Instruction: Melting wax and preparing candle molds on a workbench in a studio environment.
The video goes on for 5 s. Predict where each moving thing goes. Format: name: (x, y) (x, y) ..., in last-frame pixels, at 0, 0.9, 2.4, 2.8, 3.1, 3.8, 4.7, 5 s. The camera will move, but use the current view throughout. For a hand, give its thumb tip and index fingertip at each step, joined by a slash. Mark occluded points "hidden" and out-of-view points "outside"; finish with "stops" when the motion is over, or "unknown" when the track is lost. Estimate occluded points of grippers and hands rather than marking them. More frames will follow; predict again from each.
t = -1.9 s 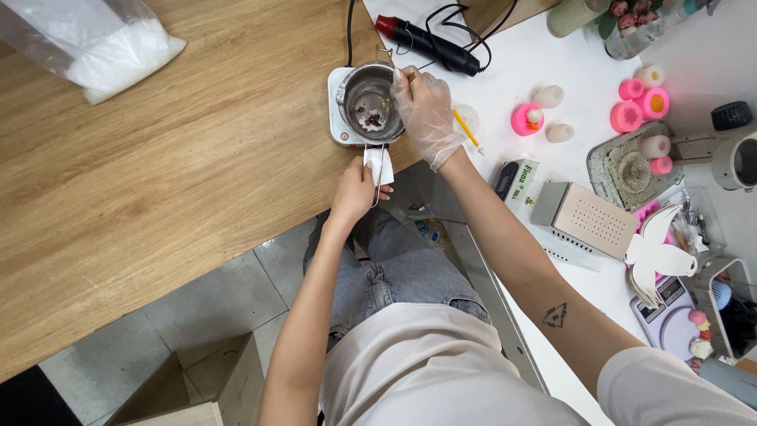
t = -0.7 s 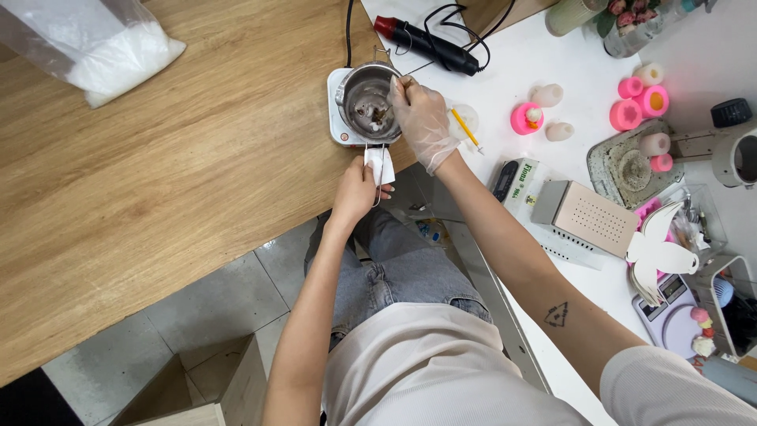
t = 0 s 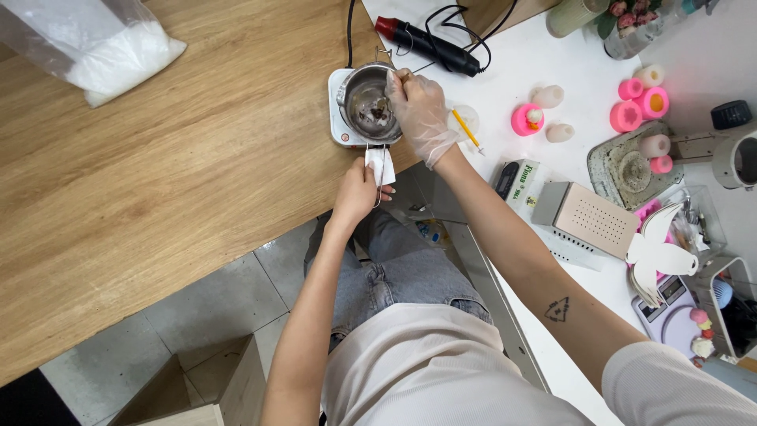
gold stirring spoon: (388, 99) (383, 101) hidden hidden (379, 85) (371, 102) (379, 95) (386, 96)
folded white tissue: (380, 166) (379, 164) (398, 158) (397, 156) (396, 157) (393, 163) stops
left hand: (370, 160)/(378, 164) (370, 160)/(379, 165) (393, 157)/(400, 159) (392, 154)/(400, 153) (392, 155)/(400, 153) (392, 161)/(400, 160) (389, 164)/(399, 162) (385, 166)/(395, 163)
right hand: (390, 76)/(396, 80) (384, 84)/(387, 106) (396, 69)/(394, 80) (397, 63)/(396, 71) (390, 68)/(391, 75) (374, 83)/(378, 89) (390, 79)/(392, 86) (399, 87)/(400, 93)

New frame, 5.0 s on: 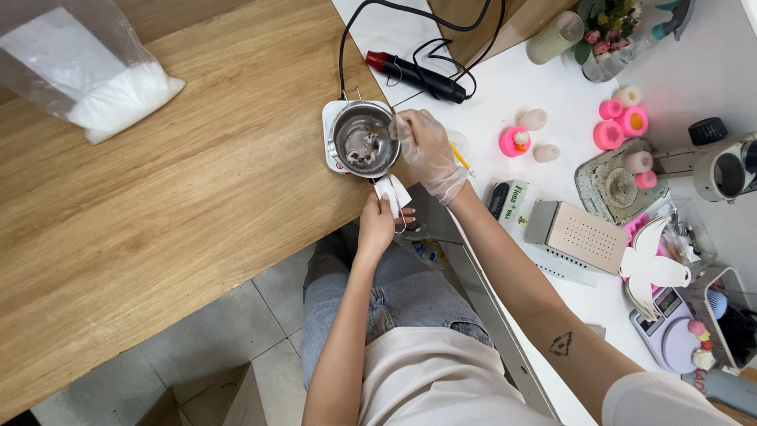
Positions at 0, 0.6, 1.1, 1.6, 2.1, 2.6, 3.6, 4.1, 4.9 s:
gold stirring spoon: (382, 130) (390, 138) (392, 139) (394, 139) (395, 140) (388, 138) (400, 133) (388, 117) (397, 129)
folded white tissue: (393, 193) (389, 199) (387, 199) (380, 196) (372, 195) (371, 193) (371, 198) (363, 196) (357, 194)
left hand: (384, 193)/(393, 189) (381, 197)/(388, 196) (381, 197)/(386, 198) (372, 195)/(376, 196) (362, 192)/(366, 195) (362, 190)/(368, 195) (360, 192)/(366, 194) (352, 190)/(363, 197) (350, 188)/(360, 196)

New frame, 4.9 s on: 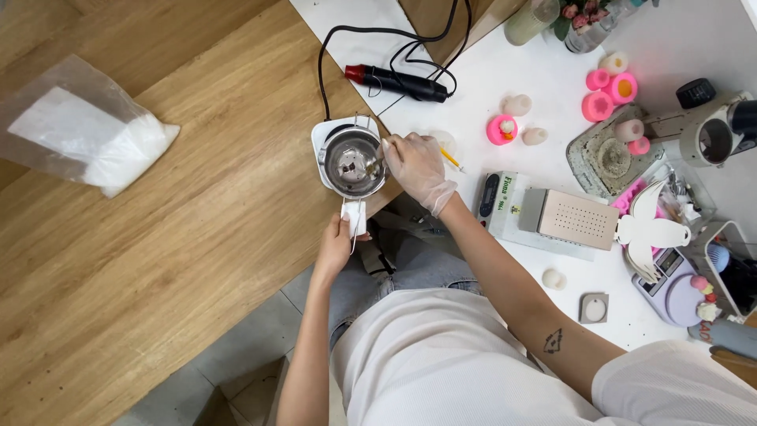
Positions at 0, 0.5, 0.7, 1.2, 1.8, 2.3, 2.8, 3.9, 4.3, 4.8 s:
gold stirring spoon: (378, 159) (366, 160) (366, 165) (363, 157) (370, 157) (368, 161) (369, 156) (372, 159) (366, 153) (366, 153)
folded white tissue: (354, 217) (353, 218) (352, 217) (354, 220) (349, 217) (346, 211) (348, 211) (343, 211) (337, 207) (340, 203)
left hand: (346, 214)/(357, 217) (344, 216)/(353, 219) (343, 216)/(353, 220) (344, 218)/(351, 222) (340, 214)/(349, 220) (337, 207)/(345, 211) (339, 207)/(346, 213) (336, 207)/(343, 210) (330, 203)/(336, 208) (330, 202)/(336, 206)
right hand: (385, 147)/(382, 154) (375, 155)/(370, 156) (378, 150)/(376, 150) (380, 146)/(374, 161) (386, 151)/(383, 155) (388, 148)/(382, 154) (383, 148)/(375, 151) (391, 137)/(388, 139) (454, 92)/(447, 91) (427, 71)/(421, 83)

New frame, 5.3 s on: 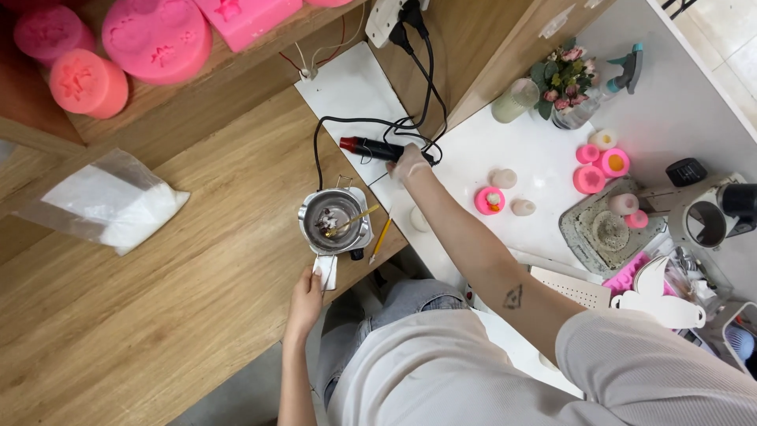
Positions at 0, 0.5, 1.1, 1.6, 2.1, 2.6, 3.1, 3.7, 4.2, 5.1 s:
steel melting pot with wire handle: (332, 221) (332, 226) (331, 226) (335, 222) (342, 226) (349, 221) (343, 219) (341, 230) (327, 228) (330, 226)
folded white tissue: (325, 272) (329, 277) (328, 278) (332, 273) (346, 275) (362, 274) (354, 276) (354, 296) (338, 295) (300, 327)
black heat gun with red nozzle: (386, 150) (386, 150) (386, 150) (386, 150) (386, 150) (386, 150) (386, 150) (386, 150) (386, 150) (369, 152)
yellow pencil-like tool: (381, 239) (396, 236) hidden hidden hidden hidden (471, 202) (460, 218) (449, 215) (449, 215)
left hand: (317, 272)/(324, 276) (321, 276)/(330, 281) (319, 276)/(325, 274) (325, 268)/(333, 267) (340, 269)/(342, 265) (355, 272)/(359, 271) (349, 279)/(353, 278) (346, 295)/(352, 294) (329, 296)/(337, 295) (288, 329)/(291, 319)
right hand: (405, 159)/(401, 164) (373, 245)/(388, 247) (385, 230)/(393, 234) (413, 228)/(436, 196) (460, 227)/(470, 207) (483, 225)/(483, 204) (481, 225)/(483, 220) (471, 250)/(476, 239) (405, 208)/(403, 211) (374, 140)/(368, 148)

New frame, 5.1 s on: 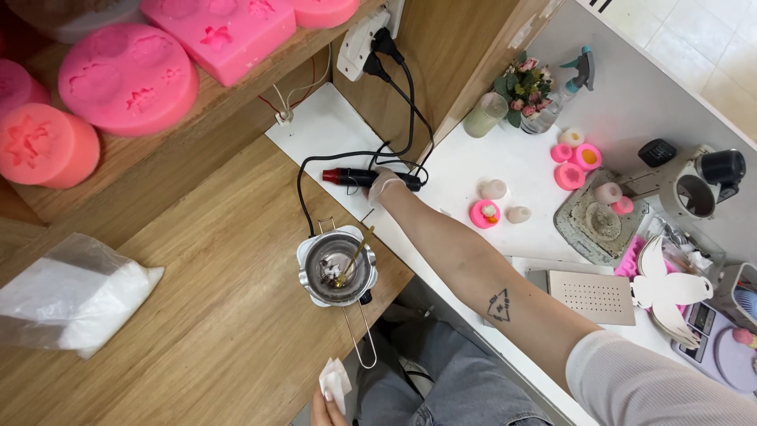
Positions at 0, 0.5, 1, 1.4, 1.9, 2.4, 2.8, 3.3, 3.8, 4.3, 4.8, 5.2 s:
folded white tissue: (336, 382) (326, 373) (362, 382) (402, 383) (405, 404) (403, 416) (408, 416) (432, 405) (449, 405) (459, 372) (526, 378) (538, 383)
black heat gun with red nozzle: (371, 179) (412, 180) (473, 181) (501, 287) (479, 290) (491, 313) (525, 324) (631, 301) (621, 276) (663, 329) (664, 403) (624, 399)
left hand: (324, 388)/(323, 376) (314, 387)/(314, 368) (352, 395)/(349, 374) (390, 398)/(402, 394) (394, 418)/(407, 416) outside outside (421, 419)/(431, 406) (440, 419)/(448, 400) (449, 383)/(450, 359) (516, 379)/(536, 352) (528, 383)/(554, 376)
right hand: (377, 164)/(372, 174) (444, 181)/(424, 184) (524, 188)/(490, 186) (562, 275)/(497, 276) (505, 270)/(477, 287) (541, 275)/(485, 320) (554, 371)/(526, 346) (696, 314)/(641, 305) (689, 290)/(643, 279) (688, 312)/(665, 349) (707, 423)/outside (662, 417)/outside

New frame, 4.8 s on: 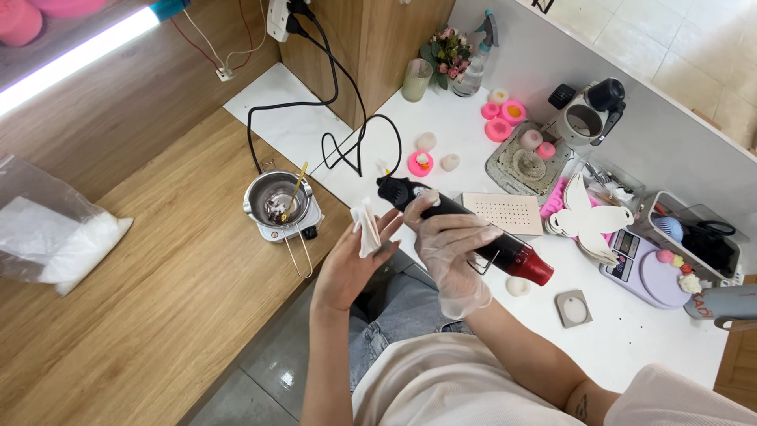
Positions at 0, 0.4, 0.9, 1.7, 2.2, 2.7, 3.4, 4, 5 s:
folded white tissue: (365, 227) (369, 225) (382, 225) (277, 266) (329, 264) (321, 269) (304, 282) (292, 285) (290, 278)
black heat gun with red nozzle: (465, 230) (454, 246) (401, 260) (430, 201) (450, 240) (425, 255) (401, 237) (372, 150) (299, 136)
left hand: (355, 226)/(375, 209) (362, 226)/(381, 218) (365, 227)/(377, 224) (262, 274)/(272, 263) (311, 271)/(320, 261) (307, 278)/(314, 269) (291, 289)/(298, 279) (277, 294)/(285, 284) (276, 281)/(289, 279)
right hand: (444, 202)/(438, 197) (424, 209)/(405, 223) (381, 256)/(372, 241) (418, 160)/(393, 159) (414, 200)/(414, 202) (413, 190)/(380, 189) (387, 179)/(366, 176) (398, 95)/(373, 97) (323, 87)/(309, 97)

